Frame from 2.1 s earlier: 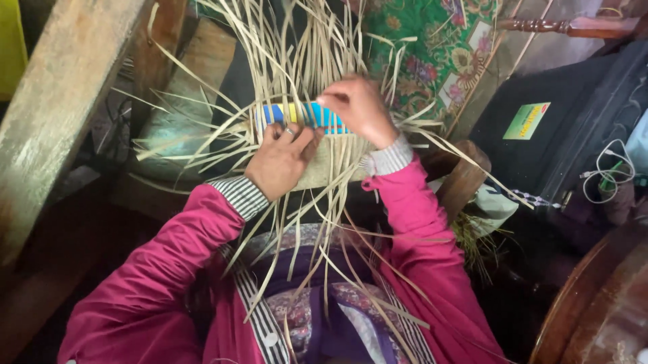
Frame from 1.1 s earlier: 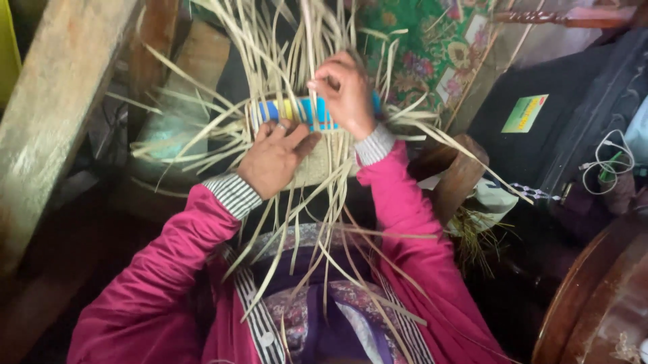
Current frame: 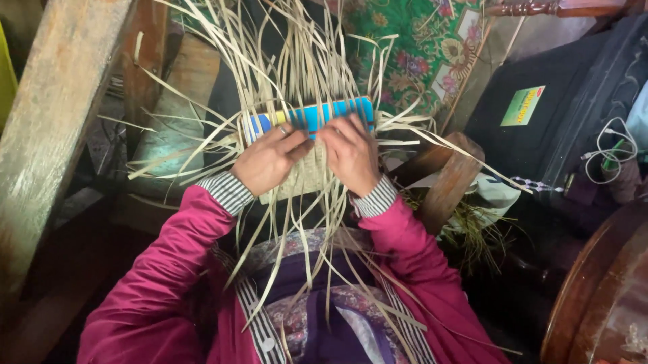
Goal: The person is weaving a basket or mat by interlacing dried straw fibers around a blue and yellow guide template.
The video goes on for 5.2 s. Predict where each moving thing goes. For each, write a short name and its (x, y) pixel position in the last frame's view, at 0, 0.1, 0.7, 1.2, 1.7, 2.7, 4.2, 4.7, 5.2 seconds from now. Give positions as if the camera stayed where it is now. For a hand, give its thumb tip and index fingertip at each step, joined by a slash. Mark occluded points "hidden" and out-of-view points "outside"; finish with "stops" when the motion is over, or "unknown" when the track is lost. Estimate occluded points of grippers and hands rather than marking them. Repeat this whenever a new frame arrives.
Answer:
left hand: (300, 152)/(306, 148) (302, 154)/(305, 152) (304, 152)/(312, 142) (304, 150)/(311, 146) (312, 146)/(315, 139) (303, 145)/(314, 144) (306, 155)/(316, 150) (316, 152)/(322, 141) (326, 165)/(323, 146)
right hand: (323, 133)/(319, 139) (316, 118)/(315, 126) (305, 110)/(305, 103) (329, 131)/(318, 124) (316, 132)/(316, 119) (326, 149)/(325, 141) (328, 256)/(321, 267) (310, 168)/(288, 156) (345, 155)/(334, 154)

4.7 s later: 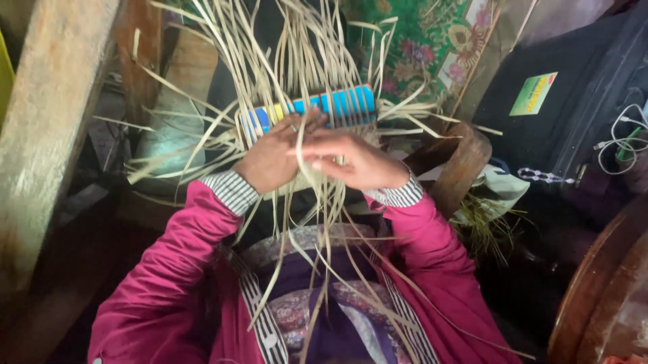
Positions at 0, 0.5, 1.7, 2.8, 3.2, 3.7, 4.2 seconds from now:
left hand: (315, 147)/(322, 136) (326, 161)/(322, 141) (317, 149)/(324, 135) (310, 158)/(330, 130) (304, 148)/(331, 128) (312, 141)/(328, 132) (316, 141)/(328, 129)
right hand: (308, 164)/(286, 152) (345, 150)/(334, 149) (339, 147)/(332, 145) (317, 84)/(324, 86) (326, 93)/(337, 88) (342, 139)/(338, 123) (321, 98)/(331, 100)

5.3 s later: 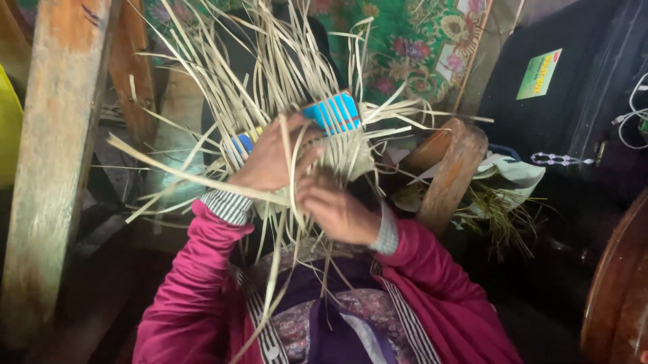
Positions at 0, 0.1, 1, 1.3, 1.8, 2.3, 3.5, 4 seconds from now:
straw weaving on blue and yellow template: (300, 150) (298, 149) (294, 156) (286, 162) (282, 159) (289, 155) stops
left hand: (322, 149)/(322, 138) (331, 124)/(318, 132) (321, 147)/(316, 140) (318, 151)/(309, 141) (303, 137)/(300, 134) (316, 145)/(308, 144) (331, 153)/(316, 141) (319, 133)/(314, 133)
right hand: (303, 207)/(302, 210) (309, 219)/(311, 223) (347, 164)/(345, 139) (322, 158)/(313, 153) (289, 101)/(290, 100) (298, 108)/(304, 102) (332, 141)/(320, 140) (354, 196)/(325, 191)

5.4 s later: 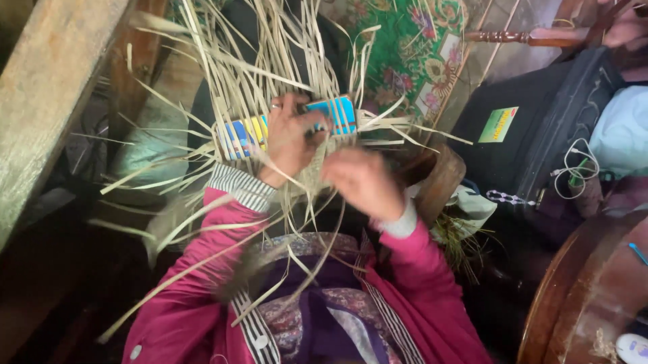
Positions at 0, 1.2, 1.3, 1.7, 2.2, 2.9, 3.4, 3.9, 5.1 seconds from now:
straw weaving on blue and yellow template: (292, 146) (295, 157) (302, 158) (299, 158) (296, 161) (296, 162) (296, 159) (300, 161) (293, 161)
left hand: (326, 137)/(326, 126) (336, 155)/(330, 146) (342, 162)/(336, 152) (337, 164)/(331, 154) (339, 165)/(336, 145) (338, 165)/(330, 159) (343, 163)/(332, 150) (338, 164)/(335, 154) (343, 161)/(332, 152)
right hand: (324, 172)/(320, 177) (344, 177)/(330, 173) (347, 175)/(339, 171) (349, 171)/(338, 173) (371, 90)/(371, 87) (347, 100)/(351, 98) (332, 218)/(325, 207) (356, 168)/(347, 169) (348, 131)/(351, 129)

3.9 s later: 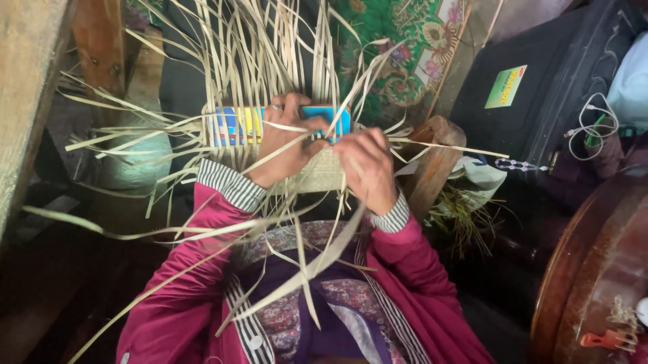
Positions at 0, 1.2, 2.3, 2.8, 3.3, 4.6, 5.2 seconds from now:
left hand: (326, 147)/(320, 136) (330, 143)/(317, 135) (331, 152)/(316, 132) (336, 142)/(319, 126) (330, 136)/(309, 127) (322, 43)/(303, 62) (301, 253)/(313, 225)
right hand: (342, 150)/(332, 152) (332, 110)/(335, 108) (336, 107)/(332, 108) (338, 102)/(340, 103) (344, 170)/(344, 178) (301, 221)/(287, 216) (289, 197)/(267, 194)

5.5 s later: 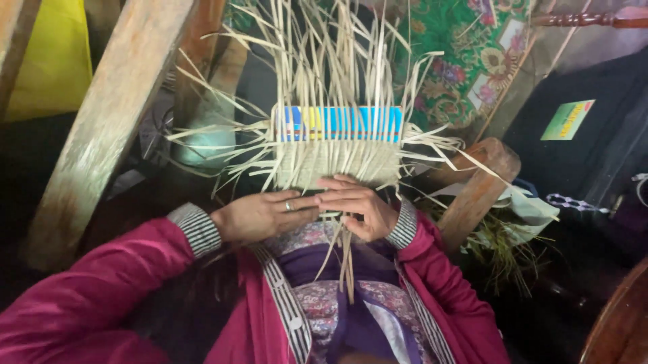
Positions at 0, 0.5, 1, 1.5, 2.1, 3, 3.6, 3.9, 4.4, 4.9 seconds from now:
straw weaving on blue and yellow template: (338, 145) (337, 148) (334, 147) (326, 145) (331, 145) (325, 146) (330, 145) (329, 146) (331, 149) (342, 150)
left hand: (291, 228)/(311, 216) (382, 204)/(398, 170) (374, 197)/(394, 173) (372, 191)/(391, 168) (386, 152)/(385, 147) (373, 141)/(362, 129) (260, 126)/(269, 125) (261, 132)/(270, 133) (268, 139)/(269, 138) (287, 139)/(291, 138)
right hand: (341, 216)/(316, 205) (418, 189)/(409, 179) (399, 147)/(400, 143) (394, 151)/(396, 142) (400, 154)/(398, 143) (378, 159)/(387, 146) (391, 159)/(396, 148) (387, 158)/(383, 149) (344, 175)/(354, 150) (357, 178)/(357, 169)

